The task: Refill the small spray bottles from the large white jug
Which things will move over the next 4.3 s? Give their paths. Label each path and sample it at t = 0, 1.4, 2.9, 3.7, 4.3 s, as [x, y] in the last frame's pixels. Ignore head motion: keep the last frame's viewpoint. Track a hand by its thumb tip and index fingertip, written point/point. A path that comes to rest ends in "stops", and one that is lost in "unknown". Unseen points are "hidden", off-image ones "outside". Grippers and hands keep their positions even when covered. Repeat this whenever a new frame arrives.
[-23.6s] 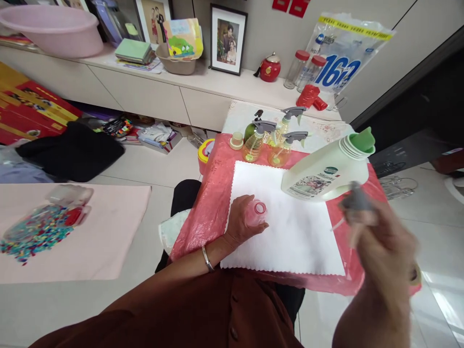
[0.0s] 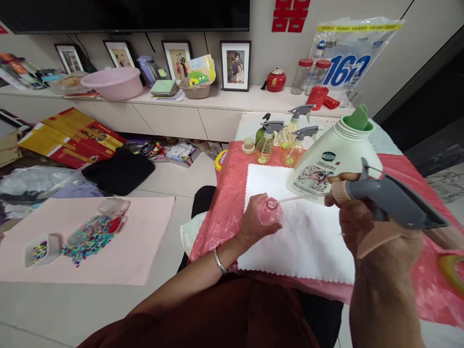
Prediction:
gray spray head with peach trigger: [392, 205] [285, 197] [281, 203] [274, 202] [273, 200]
right hand: [338, 193]/[339, 189] [277, 201]/[272, 195] [278, 206]/[270, 197] [273, 204]/[272, 198] [271, 203]/[271, 197]

